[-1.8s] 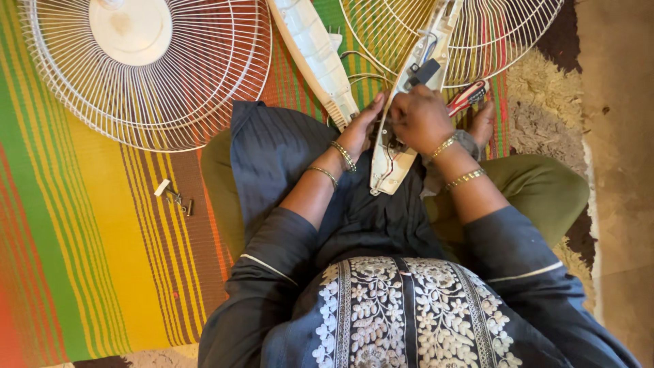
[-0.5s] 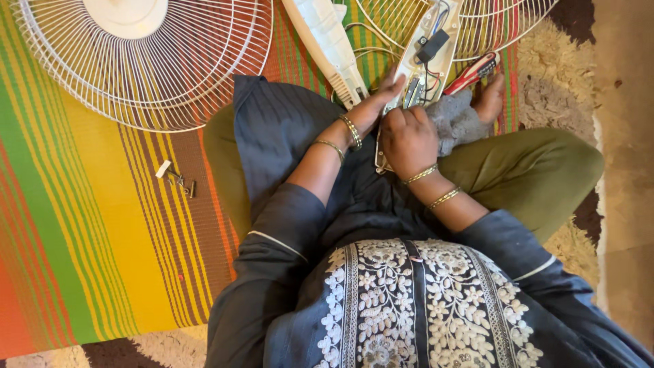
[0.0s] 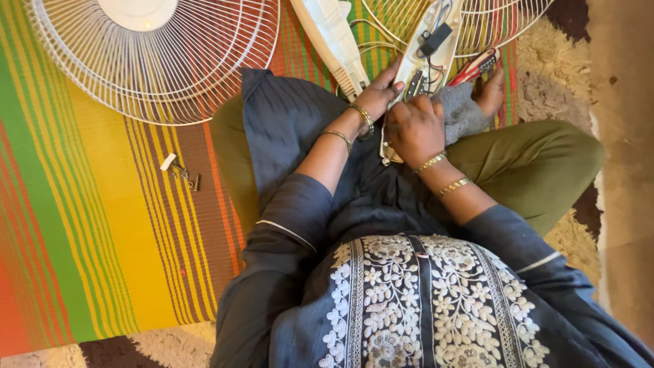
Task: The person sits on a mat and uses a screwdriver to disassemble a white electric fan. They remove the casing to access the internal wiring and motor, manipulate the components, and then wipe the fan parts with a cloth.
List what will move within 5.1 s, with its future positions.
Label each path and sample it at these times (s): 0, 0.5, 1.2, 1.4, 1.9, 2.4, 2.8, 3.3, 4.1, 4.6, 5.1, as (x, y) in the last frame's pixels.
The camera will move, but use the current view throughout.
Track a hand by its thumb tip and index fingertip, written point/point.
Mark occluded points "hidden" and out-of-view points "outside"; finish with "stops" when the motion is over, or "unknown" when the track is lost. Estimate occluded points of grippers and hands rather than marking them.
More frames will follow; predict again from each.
white plastic stand cover: (333, 39) (315, 9) outside (364, 55) outside outside (365, 28) (355, 86) (313, 118) (324, 137) (324, 158)
grey cloth: (462, 110) (558, 127) (538, 151) (578, 222) outside (392, 275) hidden (390, 165) (362, 211) (347, 171) (350, 217)
white fan body with motor and wired stand: (439, 31) outside stops
left hand: (403, 84)/(402, 56) (328, 23)/(312, 1) (339, 11)/outside (359, 12)/outside (293, 32)/outside (331, 94)/outside (337, 102)/(330, 0) (337, 91)/(343, 16) (300, 67)/(339, 12) (311, 79)/(324, 17) (304, 99)/(346, 37)
right hand: (390, 128)/(394, 122) (624, 82)/(628, 76) (612, 67)/(597, 40) (615, 100)/(627, 84) (442, 144)/(471, 153) (404, 156)/(380, 131) outside (375, 54)/(359, 32) (418, 43)/(426, 18) (329, 54)/outside (360, 80)/(324, 65)

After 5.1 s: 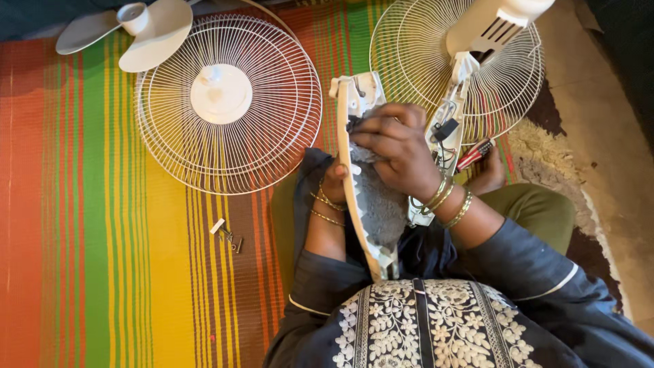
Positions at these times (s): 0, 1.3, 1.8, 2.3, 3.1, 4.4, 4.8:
white plastic stand cover: (360, 176) (351, 173) (367, 166) (387, 153) hidden (350, 192) (359, 179)
grey cloth: (378, 194) (384, 188) (392, 182) (409, 150) hidden (375, 200) (442, 152)
left hand: (340, 165)/(367, 133) (355, 149)/(367, 154) (356, 148)/(368, 151) (366, 121)/(377, 119) (357, 103)/(367, 100) (343, 177)/(353, 155) (326, 161)/(366, 144)
right hand: (378, 148)/(357, 137) (446, 69)/(447, 67) (443, 57)/(448, 58) unknown

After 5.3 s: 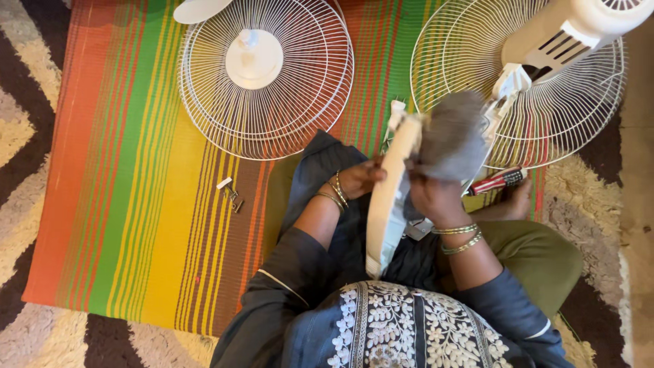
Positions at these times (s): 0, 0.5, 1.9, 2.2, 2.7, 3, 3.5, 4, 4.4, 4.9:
white plastic stand cover: (391, 192) (391, 198) (397, 210) (402, 188) (385, 174) (391, 177) (396, 180) (389, 185) (385, 183) (367, 154)
grey cloth: (450, 141) (428, 148) (444, 138) (513, 139) (396, 164) (403, 181) (402, 167) (406, 172) (495, 197) (446, 225)
left hand: (380, 172)/(403, 157) (383, 181)/(403, 171) (370, 200)/(412, 191) (372, 160)/(403, 159) (359, 133)/(390, 136) (367, 133)/(391, 135) (373, 129)/(399, 128) (363, 138)/(403, 141) (349, 146)/(396, 120) (322, 174)/(354, 111)
right hand: (422, 162)/(433, 136) (421, 155)/(433, 138) (473, 137)/(458, 138) (541, 139)/(545, 122) (377, 167)/(374, 147) (382, 193)/(383, 193) (392, 181)/(393, 177) (413, 191)/(415, 180) (571, 166)/(562, 158) (450, 201)/(452, 169)

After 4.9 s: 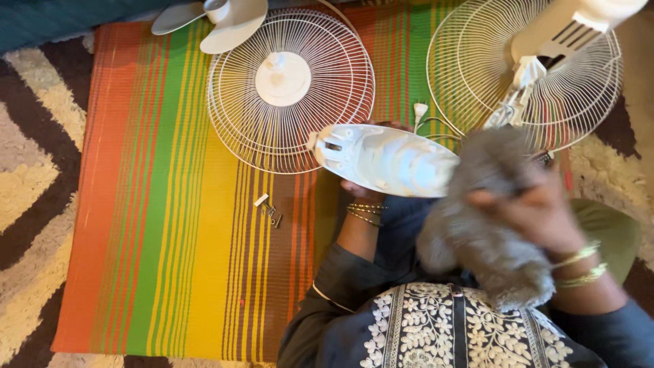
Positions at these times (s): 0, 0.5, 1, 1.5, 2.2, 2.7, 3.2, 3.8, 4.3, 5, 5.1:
white plastic stand cover: (393, 162) (390, 174) (426, 154) (451, 144) (441, 148) (442, 152) (433, 163) (446, 166) (450, 162) (473, 157) (479, 158)
grey cloth: (485, 220) (410, 214) (426, 188) (460, 213) (452, 179) (452, 202) (470, 223) (487, 173) (474, 214) (480, 200) (480, 206)
left hand: (352, 184)/(376, 123) (355, 193)/(390, 138) (405, 179)/(414, 110) (455, 172)/(450, 123) (440, 165)/(441, 124) (444, 168)/(446, 123) (429, 179)/(434, 144) (454, 194)/(450, 137) (449, 195)/(456, 138) (484, 184)/(467, 123) (487, 183)/(471, 125)
right hand: (485, 196)/(483, 164) (401, 207)/(392, 179) (424, 205)/(429, 174) (451, 181)/(468, 163) (449, 177)/(460, 154) (444, 180)/(462, 168) (461, 213)/(448, 182) (464, 194)/(470, 175) (469, 217)/(465, 198) (466, 186)/(481, 172) (462, 183)/(478, 167)

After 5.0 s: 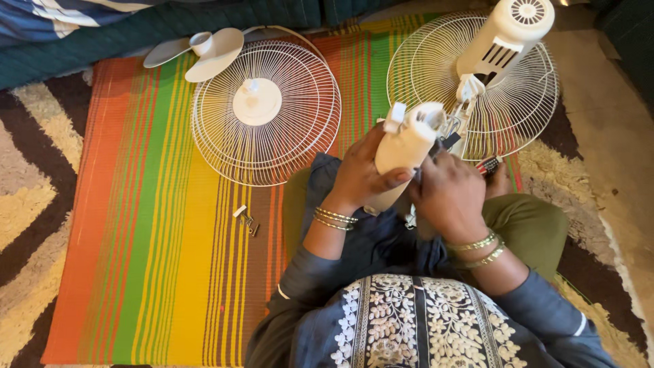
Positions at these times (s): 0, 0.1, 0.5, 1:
white plastic stand cover: (404, 153) (409, 154) (378, 143) (359, 137)
grey cloth: (421, 194) (421, 200) (421, 225) (382, 153)
left hand: (412, 176)/(399, 124) (415, 175)/(402, 125) (358, 151)/(379, 124) (337, 148)/(359, 114)
right hand: (408, 182)/(419, 168) (406, 180)/(418, 165) (425, 231)/(404, 190) (383, 178)/(389, 151)

